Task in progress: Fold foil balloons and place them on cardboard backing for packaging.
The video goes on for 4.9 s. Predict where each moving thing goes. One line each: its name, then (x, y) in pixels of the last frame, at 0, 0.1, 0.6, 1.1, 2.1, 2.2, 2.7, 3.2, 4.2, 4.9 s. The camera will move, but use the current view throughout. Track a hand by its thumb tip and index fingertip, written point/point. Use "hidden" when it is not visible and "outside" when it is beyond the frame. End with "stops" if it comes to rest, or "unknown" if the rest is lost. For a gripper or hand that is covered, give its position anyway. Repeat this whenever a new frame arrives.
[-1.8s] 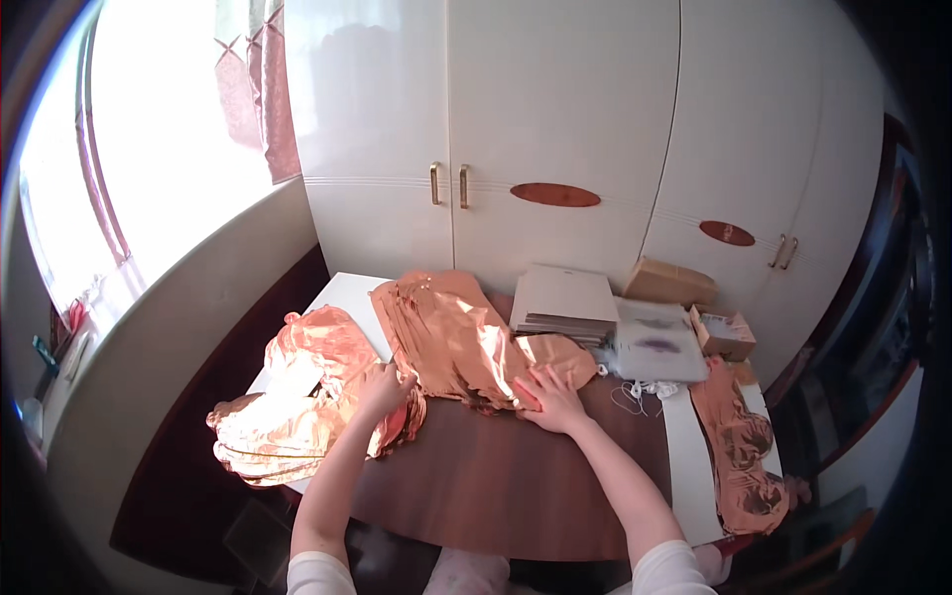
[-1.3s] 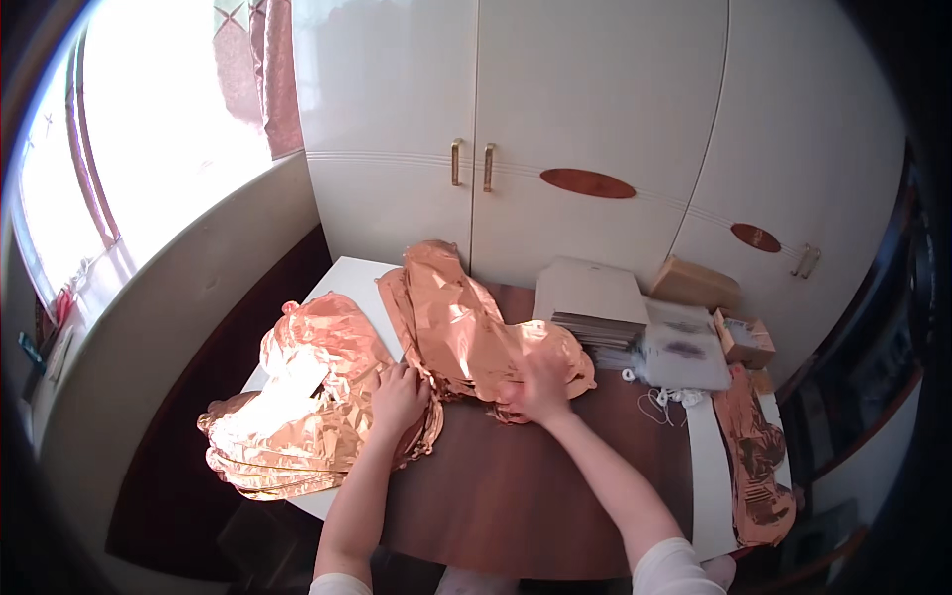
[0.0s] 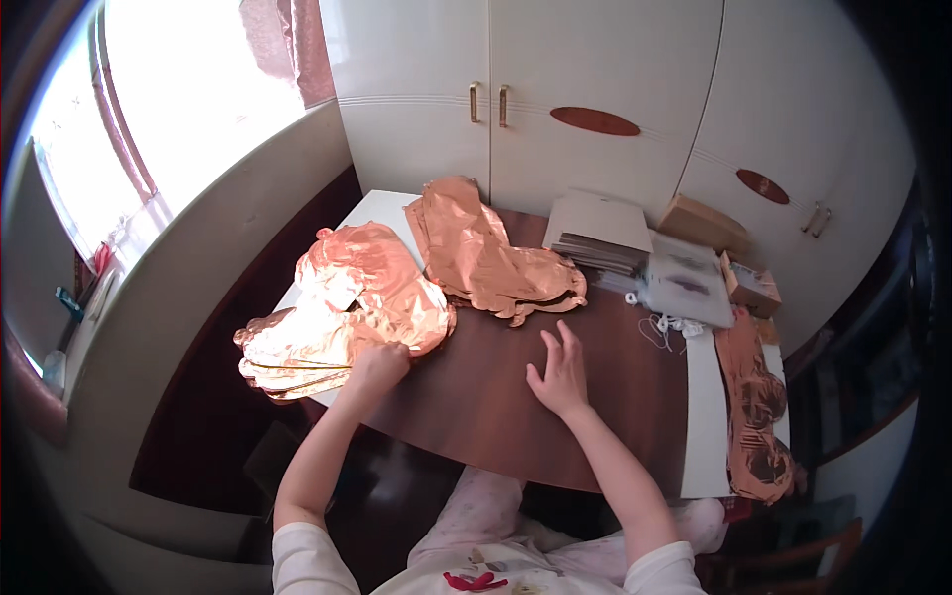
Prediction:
stack of rose-gold foil Y balloons: (483, 260) (483, 260) (483, 260) (483, 260) (488, 259) (474, 258) (489, 280) (438, 284) (469, 278) (475, 272)
rose-gold foil A balloon: (348, 315) (350, 315) (521, 393) (575, 424) (561, 403) stops
left hand: (409, 360)/(398, 358) (403, 355)/(396, 355) (576, 353)/(578, 365) (584, 328)/(588, 311) (576, 283)/(577, 268) (548, 256)/(551, 246) (487, 234)/(492, 233) (432, 212)/(443, 200) (456, 227)/(455, 227) (470, 236)/(475, 235)
right hand: (535, 367)/(550, 331) (531, 371)/(547, 337) (590, 403)/(613, 369) (595, 446)/(603, 404) (607, 439)/(615, 405) (606, 441)/(614, 407) (607, 450)/(617, 418) (603, 455)/(614, 422) (609, 452)/(620, 424) (610, 446)/(621, 419)

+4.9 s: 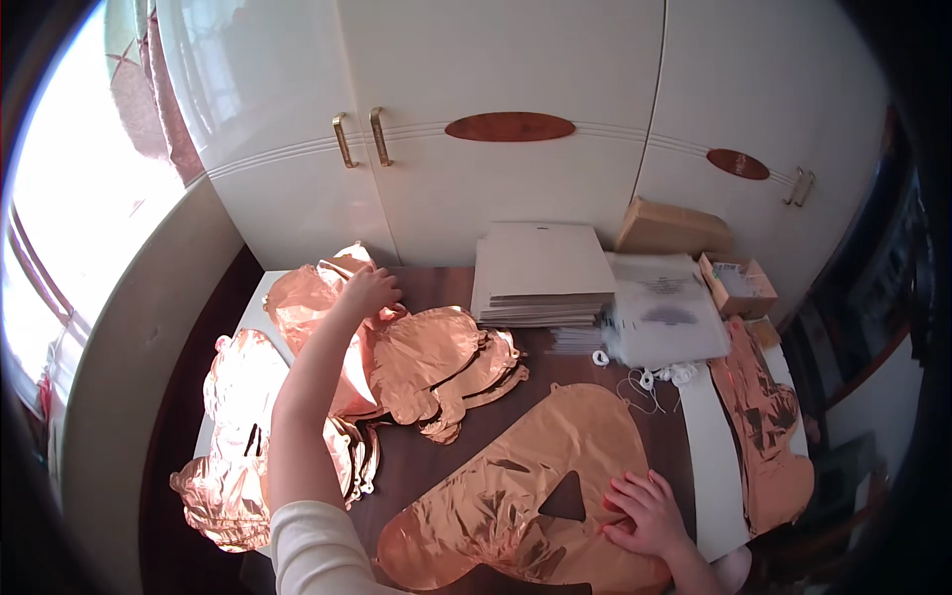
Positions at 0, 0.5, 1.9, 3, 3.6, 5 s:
stack of rose-gold foil Y balloons: (399, 350) (378, 334) (395, 349) stops
rose-gold foil A balloon: (535, 506) (535, 506) (561, 510) (468, 527) stops
rose-gold foil B balloon: (762, 424) (762, 424) (762, 424) (766, 452) (590, 498) (571, 493)
left hand: (385, 303)/(391, 299) (317, 332)/(290, 320) (496, 534)/(505, 487) (522, 513)/(524, 463) (540, 488)/(546, 450) (530, 349)/(529, 343)
right hand: (604, 529)/(611, 498) (602, 519)/(606, 490) (640, 465)/(644, 431) (777, 439)/(763, 438) (545, 511)/(558, 472) (607, 482)/(621, 440)

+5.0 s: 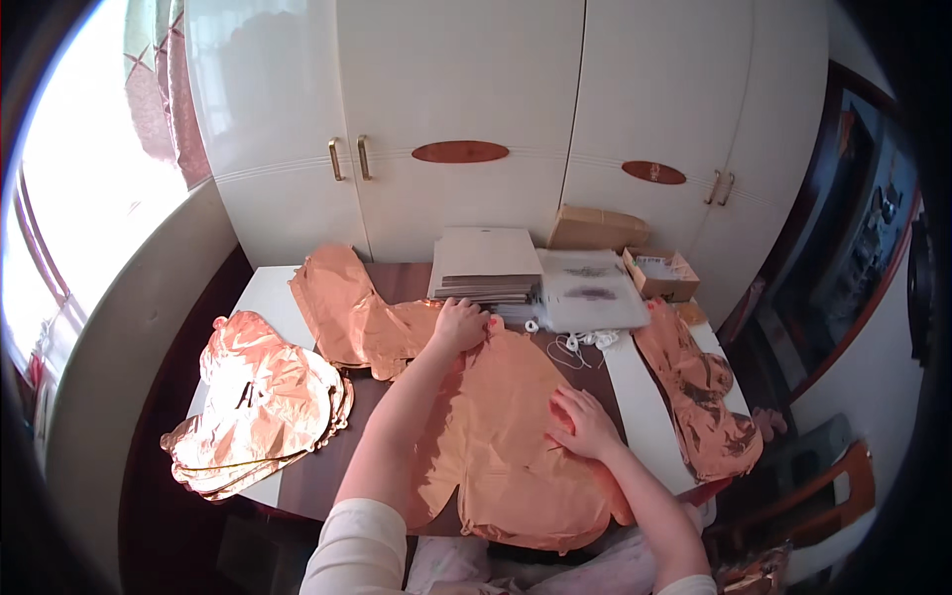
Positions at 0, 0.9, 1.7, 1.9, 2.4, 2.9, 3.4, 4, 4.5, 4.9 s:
stack of rose-gold foil Y balloons: (364, 320) (349, 317) (351, 312) (350, 313) (348, 312) (344, 310) (337, 307) stops
left hand: (477, 325)/(477, 322) (439, 318)/(437, 305) (359, 375)/(357, 339) (366, 365)/(358, 337) (388, 334)/(387, 335) (370, 329)/(368, 327) (378, 329)/(374, 319) (351, 318)/(348, 314) (352, 318)/(354, 318) (372, 336)/(375, 321)
right hand: (548, 430)/(557, 394) (552, 433)/(551, 412) (523, 421)/(524, 381) (523, 419)/(522, 378) (502, 420)/(501, 391) (428, 340)/(424, 331) (414, 294)/(419, 285) (412, 337)/(412, 336) (406, 329)/(408, 325) (397, 306)/(403, 301)

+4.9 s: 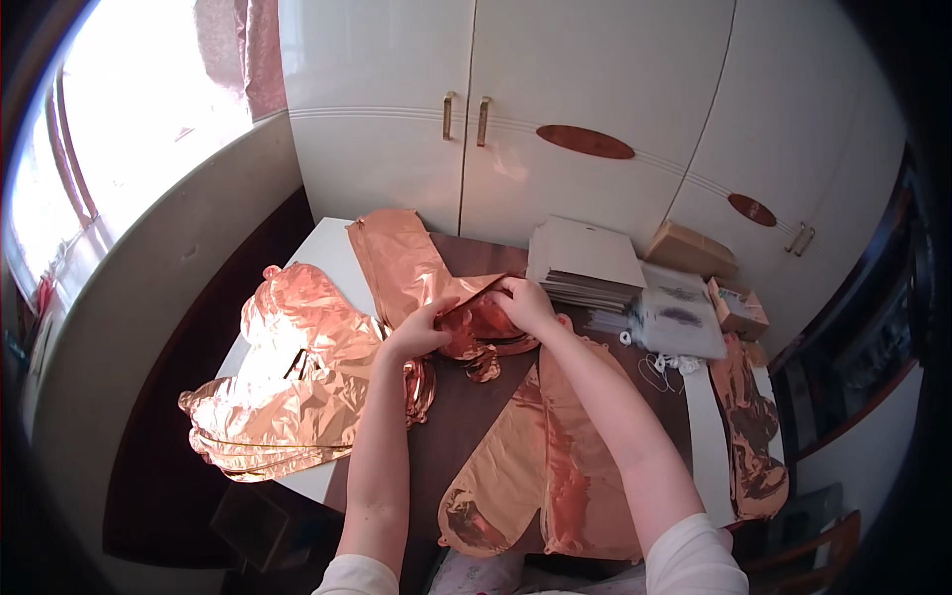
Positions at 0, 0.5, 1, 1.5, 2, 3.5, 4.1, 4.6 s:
stack of rose-gold foil Y balloons: (424, 286) (445, 297) stops
rose-gold foil Y balloon: (446, 290) (420, 248) (564, 351) (583, 451) stops
left hand: (455, 322)/(460, 306) (401, 269)/(403, 256) (576, 396)/(595, 378) (571, 543)/(596, 524) (581, 536)/(601, 522) unknown
right hand: (488, 294)/(493, 289) (448, 362)/(446, 334) (553, 444)/(548, 403) (637, 454)/(634, 432) (620, 445)/(619, 430) (605, 455)/(608, 420) (600, 456)/(606, 421) (609, 457)/(620, 425)

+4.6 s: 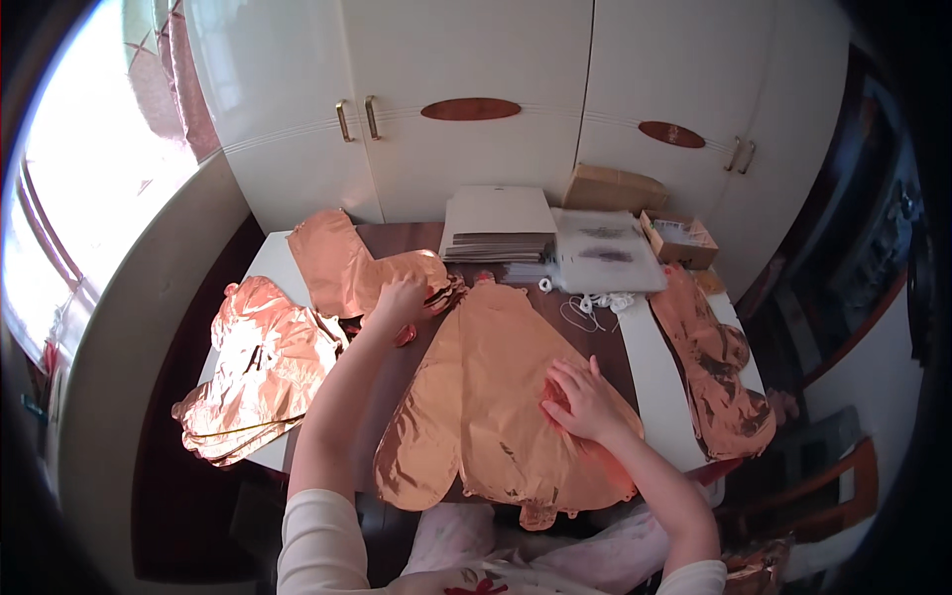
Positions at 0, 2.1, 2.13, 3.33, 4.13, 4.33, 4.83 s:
left hand: (429, 305)/(420, 282) (402, 281)/(398, 282) (405, 281)/(401, 282) (403, 250)/(405, 229) (407, 286)/(403, 283) (412, 284)/(408, 278) (448, 336)/(418, 321)

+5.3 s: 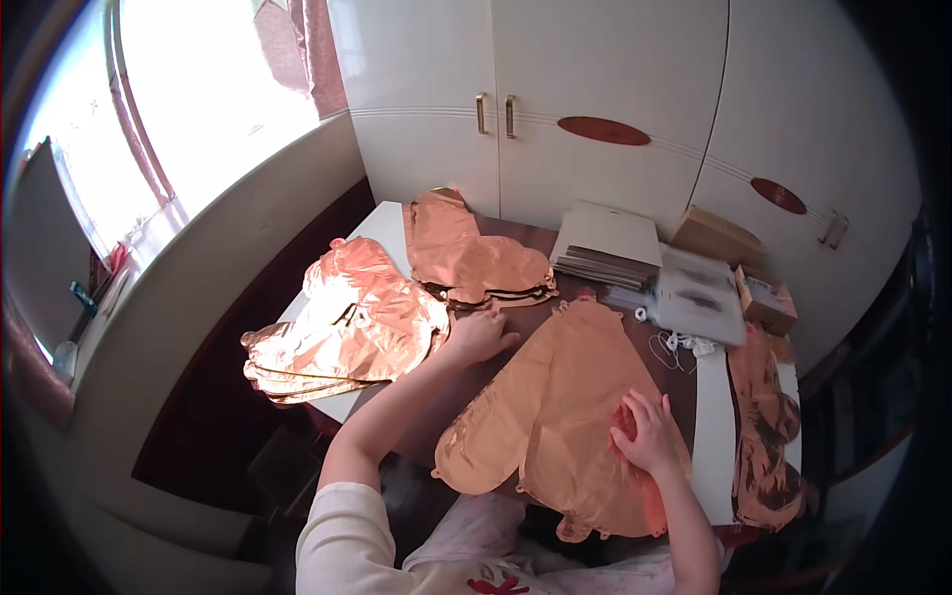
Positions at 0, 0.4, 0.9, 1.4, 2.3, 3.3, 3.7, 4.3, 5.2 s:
left hand: (512, 337)/(496, 319) (399, 392)/(401, 347) (305, 387)/(305, 367) (401, 379)/(392, 337) (524, 379)/(528, 350) (537, 356)/(544, 345) (540, 389)/(553, 346) (547, 434)/(575, 397) unknown
right hand: (611, 432)/(625, 399) (612, 429)/(625, 395) (613, 430)/(626, 397) (612, 429)/(625, 397) (602, 427)/(614, 400) (615, 365)/(618, 342) (634, 424)/(638, 398) (632, 404)/(643, 384) (626, 381)/(643, 372)

